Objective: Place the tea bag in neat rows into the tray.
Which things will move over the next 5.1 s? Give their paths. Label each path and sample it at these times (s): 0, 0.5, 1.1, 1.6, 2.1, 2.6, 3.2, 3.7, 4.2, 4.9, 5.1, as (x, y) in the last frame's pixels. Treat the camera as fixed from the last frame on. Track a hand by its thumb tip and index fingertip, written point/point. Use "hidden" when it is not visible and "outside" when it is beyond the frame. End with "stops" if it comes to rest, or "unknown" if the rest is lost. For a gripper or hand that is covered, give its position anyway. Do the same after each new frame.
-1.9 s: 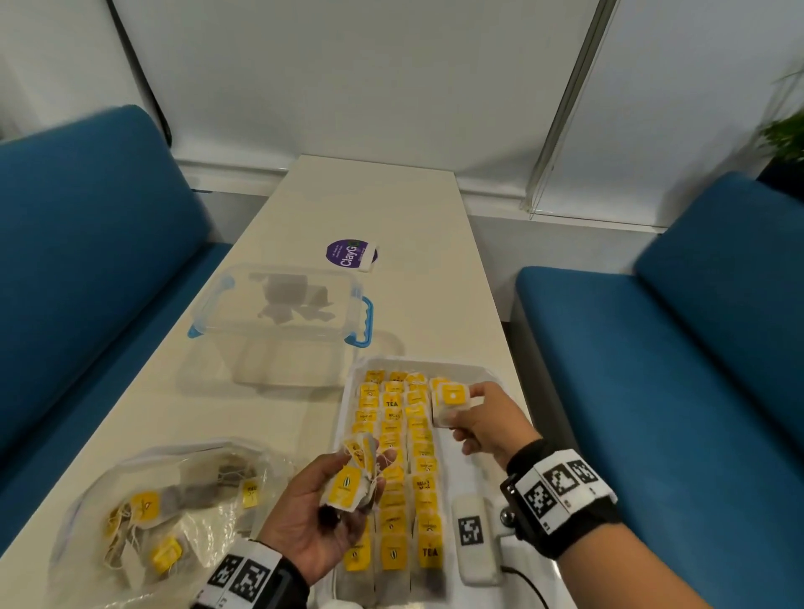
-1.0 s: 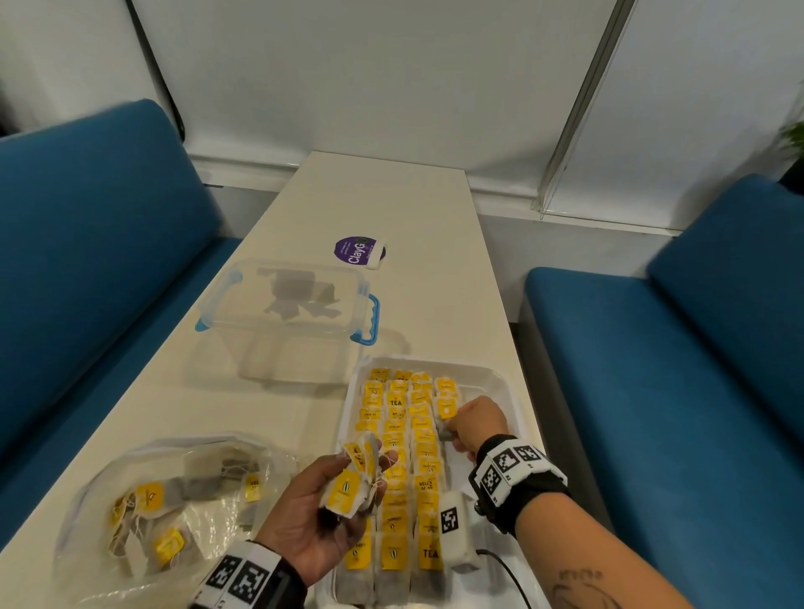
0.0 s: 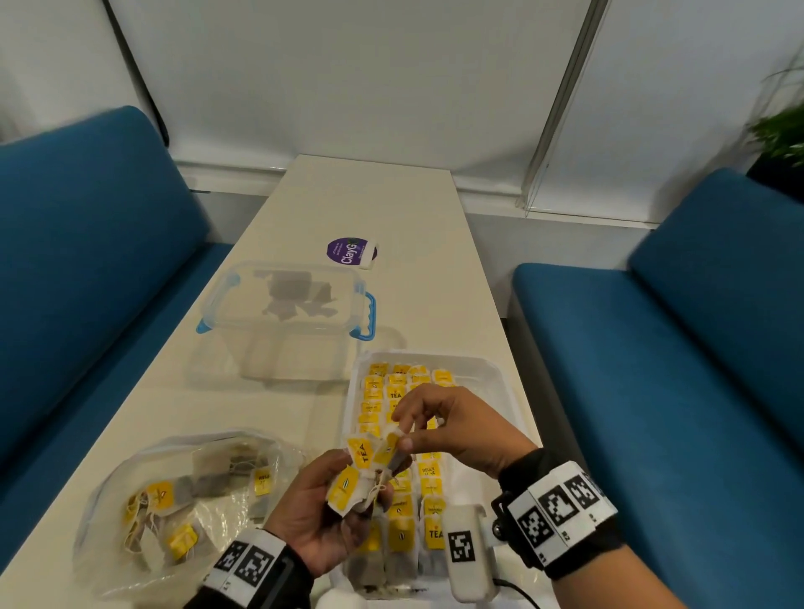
bunch of yellow-tagged tea bags: (357, 478) (350, 471) (353, 470) (367, 473) (364, 498) (394, 504) (383, 509) (372, 498) (369, 494) (370, 486) (361, 491)
yellow-tagged tea bag: (389, 450) (445, 376) (447, 414) hidden hidden hidden hidden hidden hidden hidden hidden
yellow-tagged tea bag: hidden hidden hidden (374, 452) (390, 440) (394, 427) (393, 449) (453, 401) (449, 425) hidden hidden
left hand: (359, 480)/(405, 460) (350, 471)/(388, 436) (355, 468)/(390, 433) (372, 479)/(411, 451) (377, 495)/(410, 475) (410, 455)/(396, 468) (405, 475)/(391, 472) (387, 461)/(385, 464) (393, 461)/(386, 468) (387, 441)/(394, 452) (379, 441)/(384, 441)
right hand: (394, 446)/(401, 431) (456, 383)/(454, 385) (454, 422)/(458, 431) (412, 423)/(401, 401) (391, 434)/(398, 425) (398, 417)/(409, 423) (396, 452)/(407, 421) (469, 407)/(460, 398) (461, 425)/(456, 426) (387, 460)/(393, 447) (378, 520)/(379, 455)

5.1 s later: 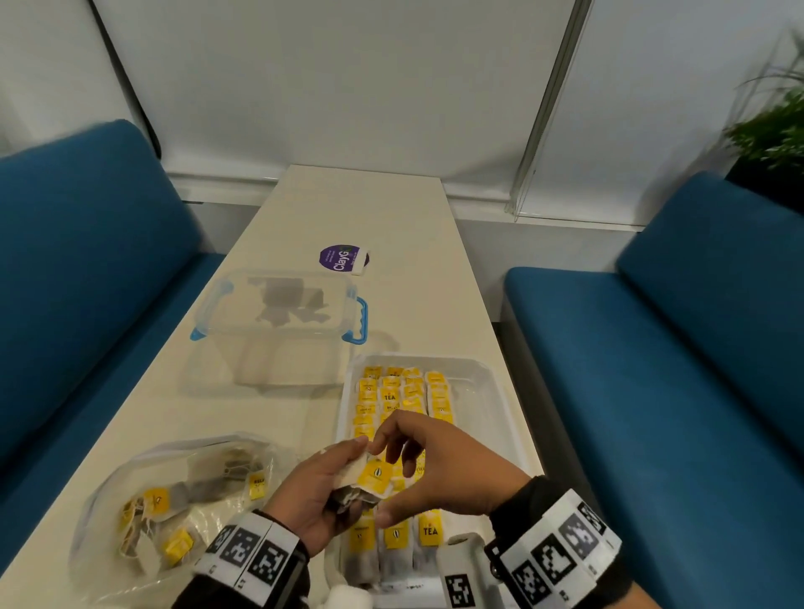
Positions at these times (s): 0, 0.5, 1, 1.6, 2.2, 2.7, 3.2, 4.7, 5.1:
bunch of yellow-tagged tea bags: (354, 490) (354, 473) (359, 478) (371, 482) (369, 481) (370, 497) (372, 500) (361, 493) (370, 503)
yellow-tagged tea bag: (376, 475) (379, 458) (406, 427) (397, 434) (399, 449) (400, 452) (395, 453) (444, 437) hidden
left hand: (372, 440)/(376, 441) (366, 427)/(370, 435) (381, 436)/(383, 446) (399, 450)/(398, 455) (386, 431)/(386, 462) (399, 466)/(383, 476) (398, 471)/(382, 475) (388, 461)/(386, 475) (398, 480)/(405, 478)
right hand: (370, 515)/(370, 452) (382, 428)/(384, 438) (422, 410)/(413, 407) (410, 426)/(398, 421) (395, 458)/(402, 422) (393, 469)/(401, 420) (398, 473)/(401, 420) (459, 430)/(443, 422) (382, 468)/(371, 447)

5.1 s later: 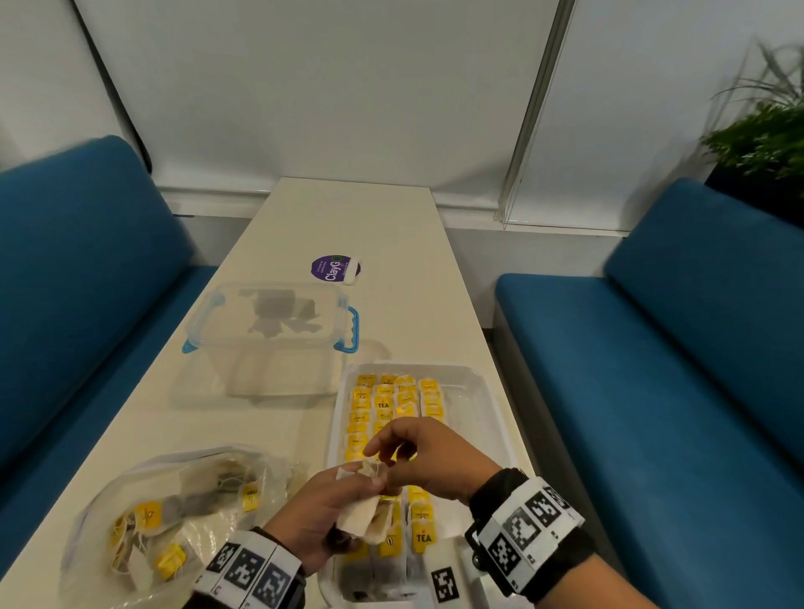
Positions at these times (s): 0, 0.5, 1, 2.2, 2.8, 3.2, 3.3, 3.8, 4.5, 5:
bunch of yellow-tagged tea bags: (363, 510) (355, 497) (357, 495) (363, 489) (366, 490) (363, 488) (356, 487) (350, 490) (364, 483) (355, 501)
yellow-tagged tea bag: (372, 471) (382, 447) (383, 453) (401, 442) (397, 441) (394, 433) (406, 429) (446, 451) hidden hidden
left hand: (390, 485)/(397, 484) (386, 476)/(375, 462) (375, 465)/(382, 468) (394, 472)/(386, 448) (394, 465)/(384, 465) (383, 457)/(380, 459) (377, 457)/(375, 458) (375, 465)/(372, 470) (361, 430)/(378, 461) (352, 438)/(378, 472)
right hand: (374, 474)/(364, 454) (394, 432)/(395, 433) (414, 457)/(378, 434) (407, 431)/(412, 429) (405, 423)/(408, 429) (399, 458)/(419, 436) (411, 453)/(430, 438) (465, 471)/(455, 463) (386, 479)/(370, 446) (383, 437)/(387, 441)

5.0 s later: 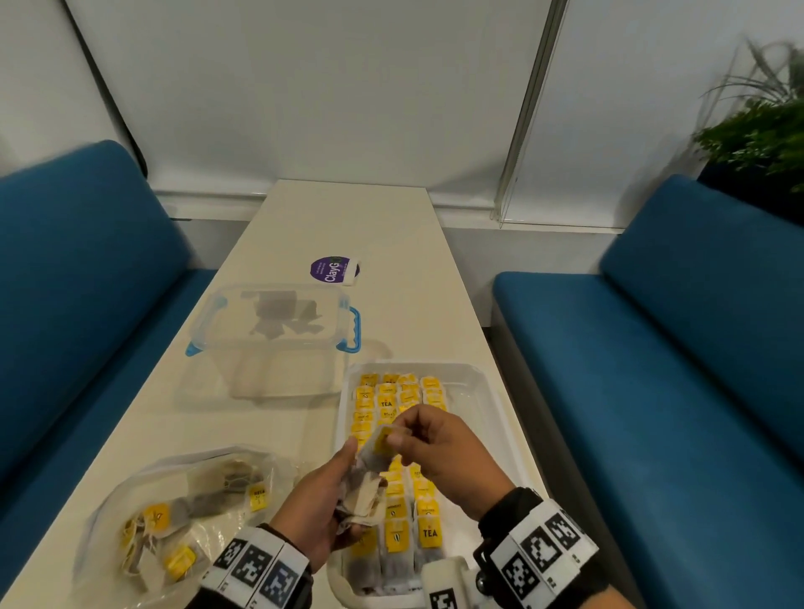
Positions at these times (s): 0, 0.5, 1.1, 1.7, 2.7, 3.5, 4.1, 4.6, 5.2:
bunch of yellow-tagged tea bags: (363, 497) (385, 508) (391, 496) (371, 487) (384, 505) (387, 518) (393, 525) (398, 530) (374, 522)
yellow-tagged tea bag: (378, 450) (411, 455) (423, 454) (447, 466) hidden hidden hidden hidden hidden
yellow-tagged tea bag: hidden hidden hidden hidden (387, 474) (413, 470) (414, 470) (459, 500) (454, 488)
left hand: (359, 436)/(385, 468) (419, 478)/(396, 487) (419, 469)/(405, 479) (397, 459)/(391, 468) (376, 441)/(408, 480) (423, 492)/(393, 499) (427, 494)/(395, 511) (422, 504)/(419, 506) (393, 489)/(396, 495)
right hand: (389, 434)/(393, 438) (404, 435)/(411, 433) (430, 469)/(442, 456) (472, 476)/(451, 472) (402, 466)/(383, 458) (409, 451)/(416, 453) (420, 495)/(441, 480) (464, 506)/(471, 503) (479, 506)/(458, 489)

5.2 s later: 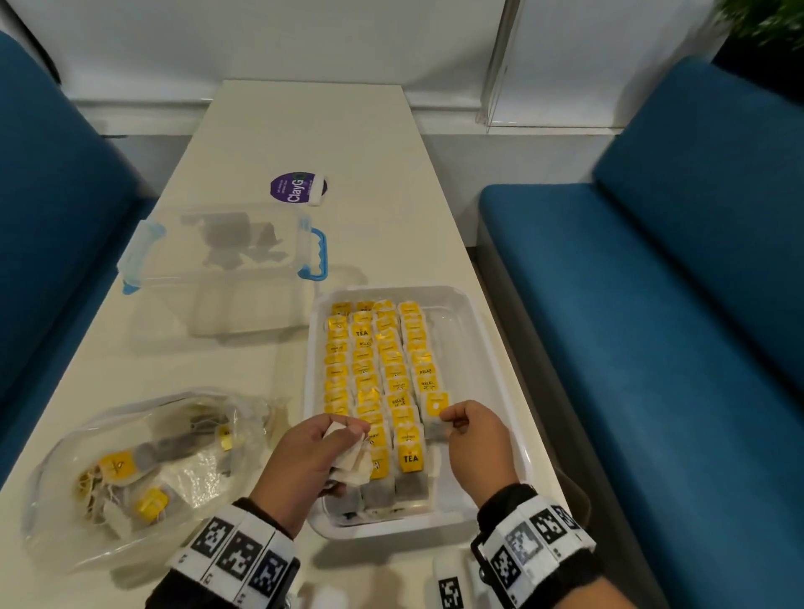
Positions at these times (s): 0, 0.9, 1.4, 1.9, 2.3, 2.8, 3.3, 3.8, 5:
bunch of yellow-tagged tea bags: (349, 457) (356, 451) (349, 440) (368, 460) (372, 459) (374, 448) (366, 449) (364, 454) (369, 467)
yellow-tagged tea bag: hidden hidden (379, 428) (408, 424) (403, 412) (400, 412) (434, 411) (435, 425) hidden
left hand: (368, 423)/(372, 428) (345, 411)/(369, 414) (356, 402)/(361, 411) (414, 443)/(389, 440) (407, 438)/(390, 440) (413, 417)/(394, 430) (397, 420)/(396, 411) (384, 416)/(390, 419) (397, 414)/(403, 425)
right hand: (461, 428)/(440, 414) (403, 448)/(378, 436) (384, 429)/(382, 425) (403, 412)/(414, 380) (403, 431)/(424, 391) (418, 428)/(427, 418) (451, 424)/(445, 419) (453, 431)/(439, 435) (398, 432)/(398, 432)

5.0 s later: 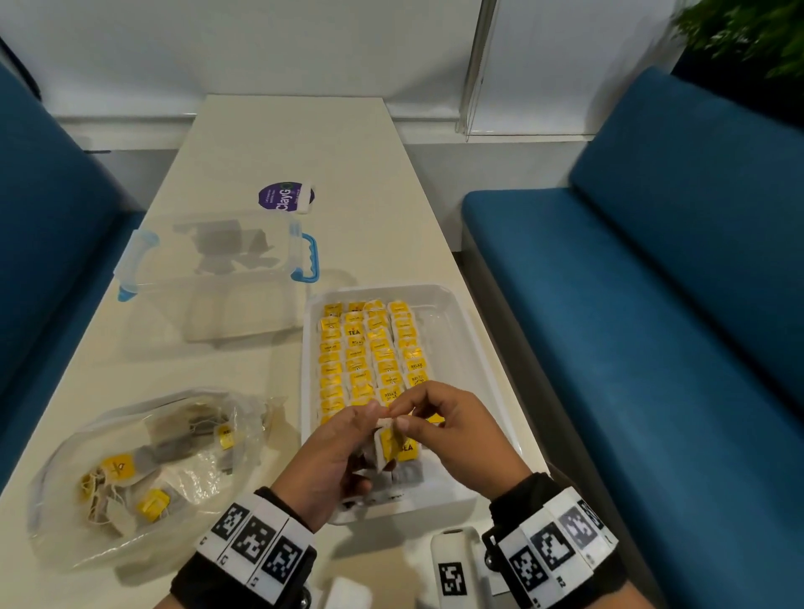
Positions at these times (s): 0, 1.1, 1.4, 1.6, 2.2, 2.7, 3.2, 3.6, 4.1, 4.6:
bunch of yellow-tagged tea bags: (367, 452) (364, 423) (354, 441) (366, 445) (361, 448) (343, 437) (349, 438) (366, 440) (391, 418) (390, 424)
yellow-tagged tea bag: (388, 443) (369, 455) (384, 424) (398, 422) (420, 418) (432, 430) (430, 431) (428, 422) hidden hidden
left hand: (391, 399)/(397, 413) (357, 398)/(382, 416) (356, 417)/(363, 422) (372, 414)/(385, 422) (377, 421)/(379, 431) (359, 420)/(366, 419) (363, 423)/(367, 421) (375, 415)/(373, 419) (390, 436)/(386, 425) (389, 434)/(383, 431)
right hand: (392, 419)/(393, 418) (369, 458)/(384, 443) (389, 418)/(396, 421) (401, 407)/(407, 414) (417, 432)/(426, 417) (456, 440)/(441, 421) (452, 432)/(433, 430) (420, 412)/(417, 406) (394, 406)/(404, 414) (387, 445)/(408, 408)

